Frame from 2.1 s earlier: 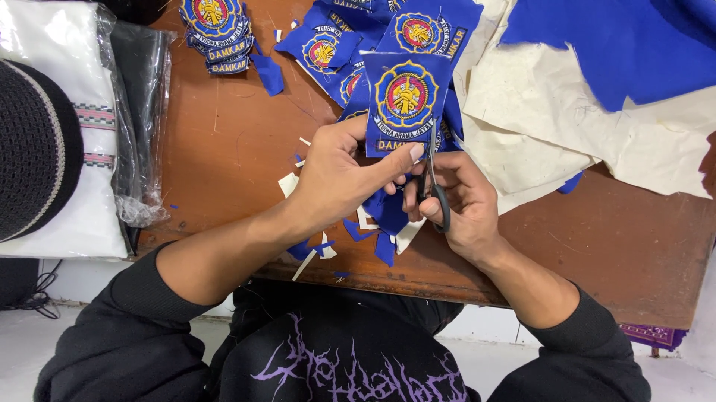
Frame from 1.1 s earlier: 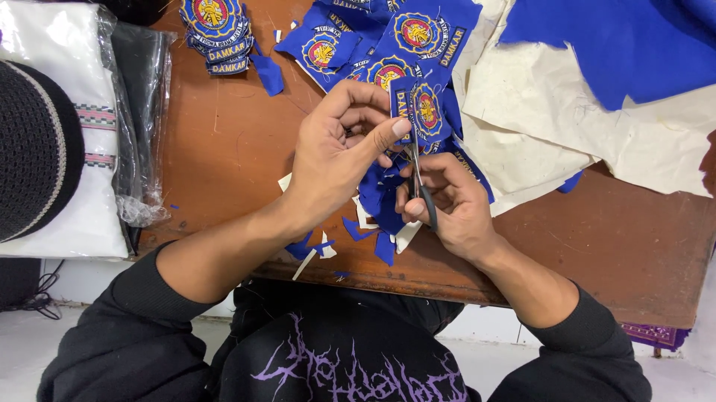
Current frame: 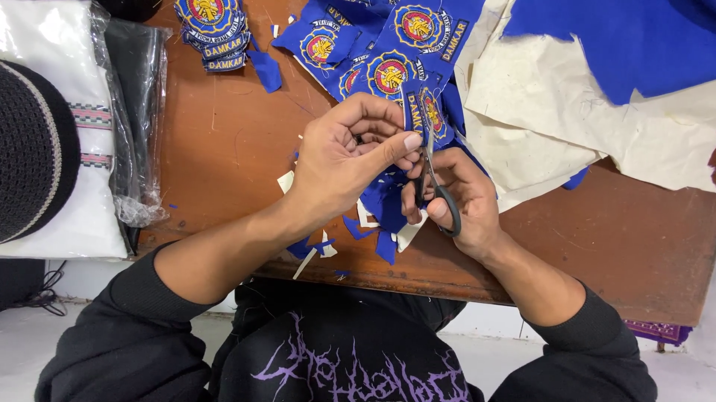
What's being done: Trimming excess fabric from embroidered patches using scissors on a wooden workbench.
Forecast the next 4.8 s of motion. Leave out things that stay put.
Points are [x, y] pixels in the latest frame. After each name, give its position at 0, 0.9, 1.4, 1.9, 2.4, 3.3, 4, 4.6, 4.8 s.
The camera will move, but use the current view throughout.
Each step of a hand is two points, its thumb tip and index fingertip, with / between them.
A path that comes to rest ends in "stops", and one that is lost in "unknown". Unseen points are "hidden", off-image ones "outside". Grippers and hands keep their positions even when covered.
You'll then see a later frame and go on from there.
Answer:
blue embroidered DAMKAR patch: [428, 115] [430, 116] [429, 116] [428, 114] [439, 108] [442, 108] stops
left hand: [417, 138]/[408, 121] [416, 137]/[410, 125] [416, 140]/[404, 128] [416, 138]/[403, 126] [412, 142]/[406, 111] [411, 145]/[417, 135] stops

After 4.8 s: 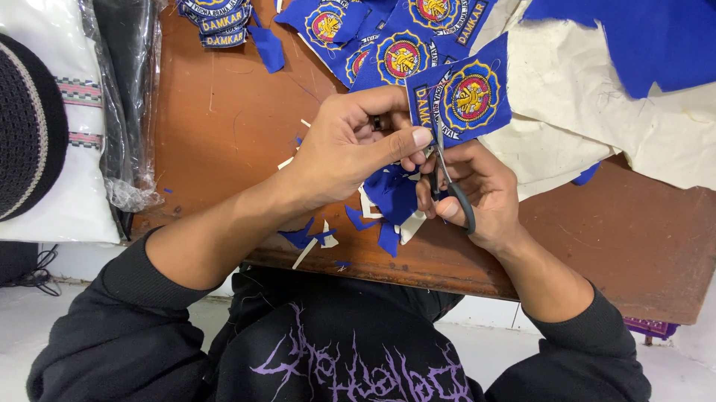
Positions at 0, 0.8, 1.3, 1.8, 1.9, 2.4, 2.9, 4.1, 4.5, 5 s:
left hand: [426, 135]/[436, 124] [427, 135]/[436, 123] [430, 137]/[437, 125] [429, 139]/[440, 123] [429, 139]/[440, 123] [429, 138]/[439, 124] [430, 141]/[433, 138] [426, 140]/[437, 129] [427, 142]/[433, 128] [413, 103]/[401, 97]
right hand: [441, 207]/[436, 167] [441, 208]/[437, 167] [445, 209]/[435, 168] [445, 209]/[433, 171] [444, 209]/[433, 171] [445, 209]/[434, 169] [446, 210]/[434, 170] [441, 210]/[435, 168] [441, 211]/[434, 168] [418, 202]/[424, 165]

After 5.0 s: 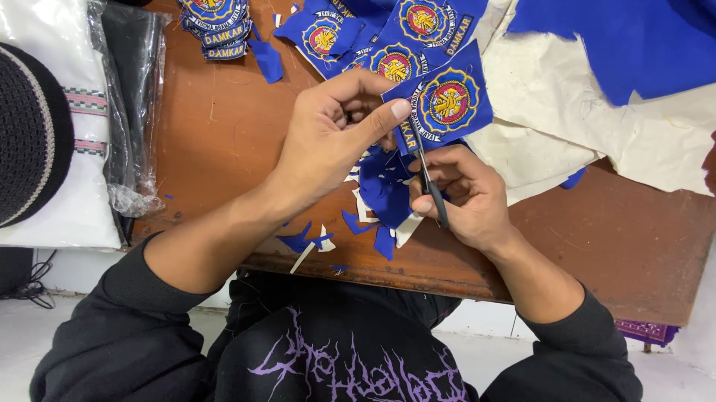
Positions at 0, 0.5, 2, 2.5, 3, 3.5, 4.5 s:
blue embroidered DAMKAR patch: [442, 104] [437, 92] [428, 98] [420, 104] [407, 115] [399, 126] [396, 130]
left hand: [405, 108]/[393, 103] [413, 125]/[391, 110] [415, 138]/[404, 121] [414, 142]/[408, 123] [415, 143]/[416, 149] [415, 147]/[423, 144] [411, 146]/[409, 166]
right hand: [411, 203]/[417, 168] [420, 193]/[426, 162] [441, 205]/[431, 170] [440, 207]/[431, 165] [442, 212]/[429, 175] [444, 215]/[427, 173] [442, 215]/[420, 169]

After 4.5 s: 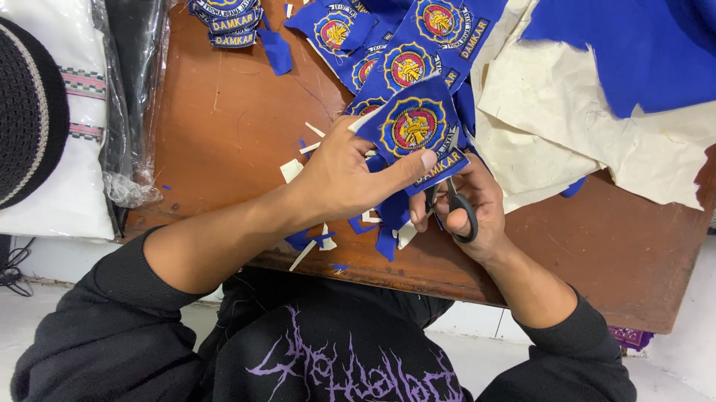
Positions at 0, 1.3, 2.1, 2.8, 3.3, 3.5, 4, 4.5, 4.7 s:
blue embroidered DAMKAR patch: [416, 133] [405, 143] [404, 139] [411, 137] [416, 137] [416, 134] [415, 139] stops
left hand: [431, 150]/[426, 170] [438, 145]/[417, 193] [438, 154]/[417, 112] [440, 150]/[431, 160] [446, 154]/[436, 166] [447, 155]/[443, 157] [439, 154]/[427, 165] [441, 152]/[424, 169] [441, 151]/[416, 167]
right hand: [455, 221]/[432, 172] [455, 217]/[428, 174] [425, 211]/[435, 171] [441, 214]/[434, 172] [455, 217]/[441, 177] [449, 216]/[443, 174] [452, 212]/[444, 175] stops

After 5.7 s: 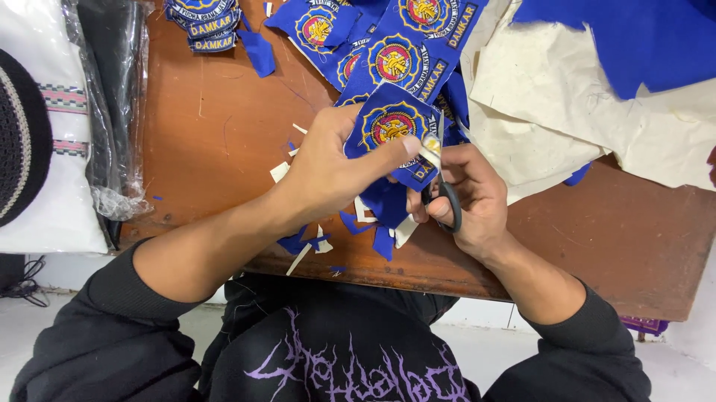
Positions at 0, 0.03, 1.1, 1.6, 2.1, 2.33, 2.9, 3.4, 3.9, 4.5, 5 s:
blue embroidered DAMKAR patch: [395, 135] [395, 135] [386, 160] [385, 166] [386, 171] [386, 171] [384, 170] [384, 173] [384, 173] [383, 161] [383, 159]
black-handled scissors: [440, 182] [440, 182] [438, 189] [442, 191] [445, 194] [443, 194] [442, 194] [443, 194] [446, 196] [440, 191] [437, 191]
left hand: [416, 137]/[404, 151] [415, 135]/[403, 148] [417, 151]/[403, 185] [409, 155]/[396, 190] [410, 159]/[402, 192] [410, 158]/[390, 192] [410, 159]/[364, 191] [410, 161]/[359, 190] [410, 163]/[366, 188] [410, 150]/[398, 163] [410, 150]/[404, 153]
right hand: [435, 209]/[428, 169] [434, 210]/[429, 168] [436, 224]/[427, 180] [442, 227]/[435, 185] [445, 229]/[433, 187] [441, 229]/[433, 183] [439, 230]/[432, 185] [438, 228]/[433, 180] [443, 229]/[433, 177] [437, 225]/[435, 174] [433, 227]/[434, 177]

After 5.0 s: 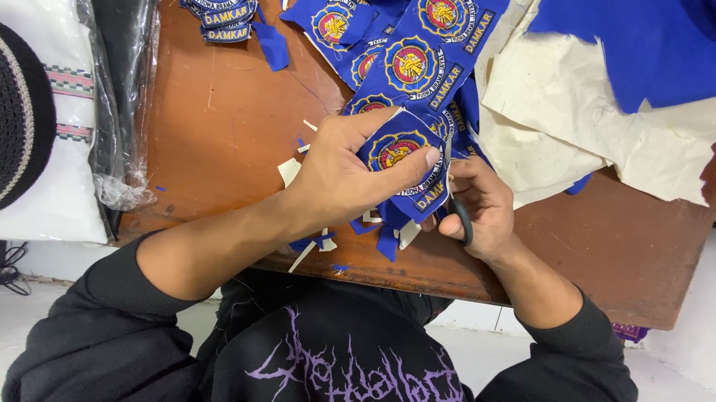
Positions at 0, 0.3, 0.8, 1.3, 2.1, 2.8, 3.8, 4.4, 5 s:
left hand: [433, 153]/[424, 155] [431, 151]/[405, 166] [436, 153]/[411, 170] [434, 152]/[394, 173] [437, 156]/[397, 177] [440, 159]/[390, 178] [441, 162]/[394, 173] [439, 163]/[407, 170] [437, 166]/[419, 167]

